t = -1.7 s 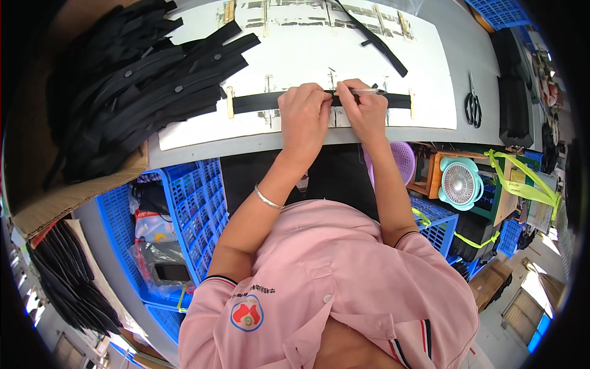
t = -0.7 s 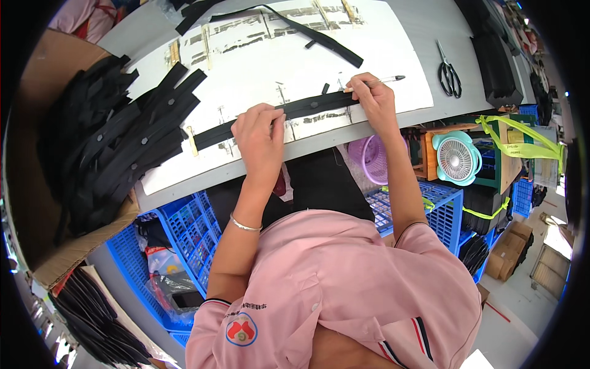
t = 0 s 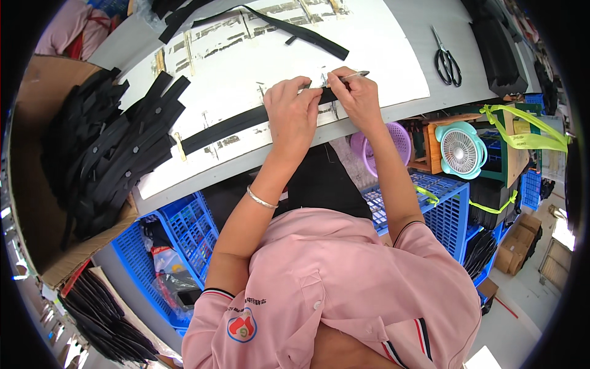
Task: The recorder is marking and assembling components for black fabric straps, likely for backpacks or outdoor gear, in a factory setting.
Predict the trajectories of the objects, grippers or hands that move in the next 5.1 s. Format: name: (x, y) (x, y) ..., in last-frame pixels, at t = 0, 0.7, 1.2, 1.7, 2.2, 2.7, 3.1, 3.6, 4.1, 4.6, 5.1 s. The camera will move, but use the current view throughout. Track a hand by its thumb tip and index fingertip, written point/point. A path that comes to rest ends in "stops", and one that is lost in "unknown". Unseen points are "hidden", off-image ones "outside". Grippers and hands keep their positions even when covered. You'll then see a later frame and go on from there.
clear marking pen: (348, 78) (363, 79) (328, 68) (327, 92) (354, 117) (365, 114) (339, 107) (242, 104) (237, 114) (296, 87) (297, 87)
black zipper strip: (267, 113) (268, 112) (252, 61) (267, 34) stops
black zipper strip: hidden hidden hidden (172, 158) (275, 114) (281, 106) (281, 105) (282, 105) (285, 104) (278, 108) (277, 109)
left hand: (317, 98)/(318, 91) (301, 98)/(300, 88) (162, 139)/(156, 120) (237, 113)/(236, 100) (267, 149)/(242, 119) (237, 161)/(209, 140) (234, 157)/(209, 137) (239, 157)/(212, 136) (239, 156)/(212, 136) (236, 158)/(211, 136) (279, 152)/(256, 121)
right hand: (328, 76)/(330, 79) (334, 83)/(334, 89) (300, 64)/(317, 44) (307, 83)/(315, 71) (342, 110)/(348, 89) (354, 106)/(357, 86) (304, 97)/(299, 82) (220, 119)/(222, 115) (217, 131)/(226, 132) (264, 98)/(264, 99) (273, 93)/(276, 93)

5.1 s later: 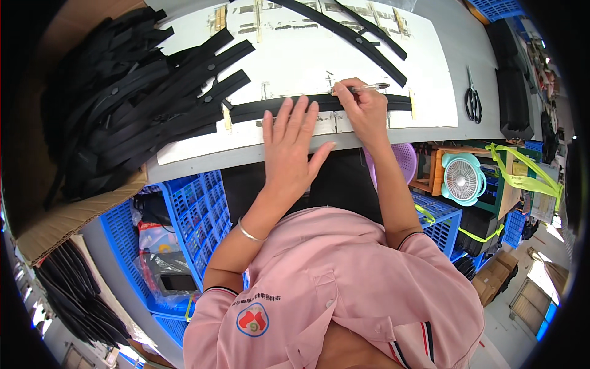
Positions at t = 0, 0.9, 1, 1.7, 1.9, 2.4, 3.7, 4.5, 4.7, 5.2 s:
clear marking pen: (360, 89) (413, 100) (419, 98) (403, 93) (401, 94) (399, 98) (293, 71) (407, 121) (413, 127) (417, 122)
black zipper strip: (326, 102) (326, 102) (327, 102) (319, 101) (320, 102) (318, 103) (328, 14) stops
black zipper strip: hidden hidden hidden hidden hidden hidden (182, 129) (320, 97) (330, 97) (330, 97)
black zipper strip: hidden hidden hidden hidden hidden hidden (158, 156) (170, 137) (178, 136) (178, 136)
left hand: (328, 145)/(316, 108) (323, 139)/(314, 107) (323, 139)/(314, 107) (377, 107)/(375, 96) (376, 107)/(375, 96) (375, 108)/(375, 96) (383, 291)/(403, 287) (239, 97)/(230, 70) (284, 130)/(279, 97) (281, 142)/(264, 111)
right hand: (337, 86)/(337, 88) (379, 94)/(374, 95) (390, 91)/(383, 92) (385, 88)/(381, 90) (385, 88)/(382, 91) (382, 98)/(381, 100) (277, 86)/(263, 80) (396, 114)/(401, 104) (403, 115)/(408, 106) (407, 111)/(410, 101)

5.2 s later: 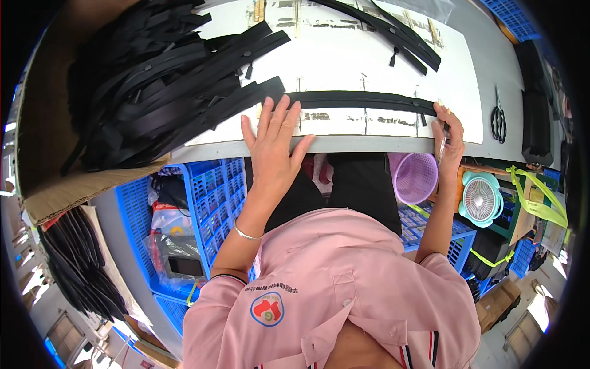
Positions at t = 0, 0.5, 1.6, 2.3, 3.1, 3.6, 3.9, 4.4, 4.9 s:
clear marking pen: (443, 135) (361, 83) (322, 93) (395, 90) (383, 93) (432, 140) (427, 144) (430, 141) (428, 139)
black zipper strip: (361, 99) (363, 100) (363, 100) (361, 101) (358, 100) (362, 100) (362, 102) (361, 115) (370, 122)
left hand: (310, 138)/(296, 105) (313, 138)/(296, 104) (313, 137)/(296, 105) (345, 141)/(334, 101) (359, 138)/(353, 105) (351, 138)/(348, 105) (356, 135)/(352, 106) (406, 121)/(412, 104) (412, 120)/(404, 97)
right hand: (434, 122)/(439, 113) (330, 82)/(326, 81) (304, 99)/(306, 98) (371, 85)/(369, 88) (365, 94)/(364, 98) (421, 117)/(430, 104) (420, 123)/(430, 112) stops

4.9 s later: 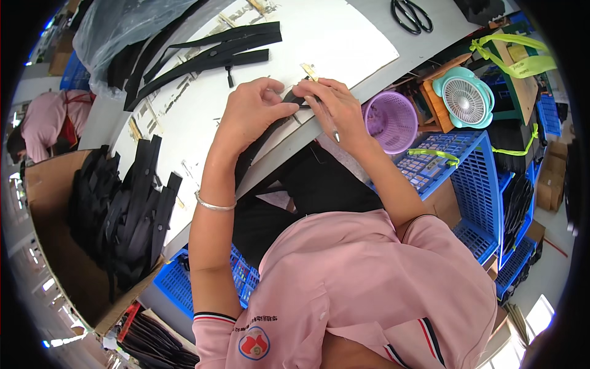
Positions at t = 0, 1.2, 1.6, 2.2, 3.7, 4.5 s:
clear marking pen: (324, 111) (320, 122) (329, 80) (301, 81) (259, 90) (339, 104)
black zipper strip: (254, 148) (235, 141) (237, 140) (241, 142) (216, 87) (217, 84)
black zipper strip: (159, 231) (159, 231) (159, 231) (159, 231) (155, 228) (234, 137)
left hand: (292, 109)/(278, 89) (280, 112)/(274, 105) (282, 112)/(277, 105) (284, 112)/(279, 105) (177, 188)/(174, 186) (210, 184)/(195, 174)
right hand: (308, 98)/(303, 84) (306, 107)/(300, 90) (293, 87)/(290, 78) (279, 87)/(288, 89) (239, 88)/(239, 73) (320, 102)/(319, 86)

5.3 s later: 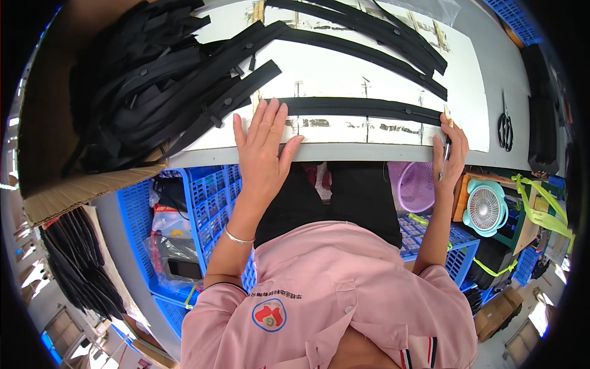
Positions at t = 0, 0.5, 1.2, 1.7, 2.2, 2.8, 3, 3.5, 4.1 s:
clear marking pen: (445, 150) (389, 111) (335, 90) (326, 97) (403, 100) (392, 96) (390, 98) (384, 104) (451, 113)
left hand: (299, 138)/(285, 106) (301, 136)/(286, 108) (304, 135)/(289, 106) (304, 136)/(289, 106) (300, 136)/(286, 108) (331, 130)/(325, 104) (360, 120)/(361, 109) (358, 118)/(360, 112) (368, 119)/(371, 109)
right hand: (437, 137)/(443, 127) (359, 103)/(352, 97) (310, 93)/(310, 88) (306, 105)/(309, 107) (378, 93)/(376, 96) (371, 94)/(372, 94) (371, 94)/(372, 94) (369, 104)/(373, 113) (431, 105)/(426, 105)

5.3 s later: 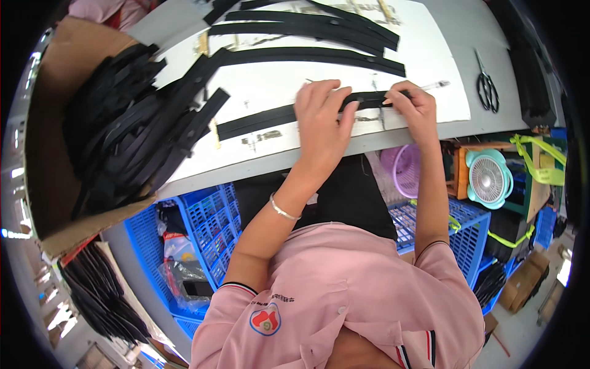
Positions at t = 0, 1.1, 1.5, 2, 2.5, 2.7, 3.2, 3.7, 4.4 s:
clear marking pen: (417, 90) (367, 139) (411, 132) (416, 128) (302, 95) (284, 98) (284, 100) (283, 105) (344, 88)
black zipper strip: (312, 109) (310, 58) stops
black zipper strip: hidden (265, 130) (313, 114) stops
left hand: (346, 105)/(343, 94) (327, 107)/(325, 102) (303, 142)/(295, 115) (265, 152)/(246, 127) (270, 147)/(248, 125) stops
right hand: (386, 94)/(384, 96) (355, 119)/(361, 101) (396, 118)/(402, 103) (408, 114)/(407, 99) (271, 107)/(268, 104) (259, 111)/(260, 108) (259, 115)/(263, 111) (262, 121)/(265, 122) (318, 92)/(322, 92)

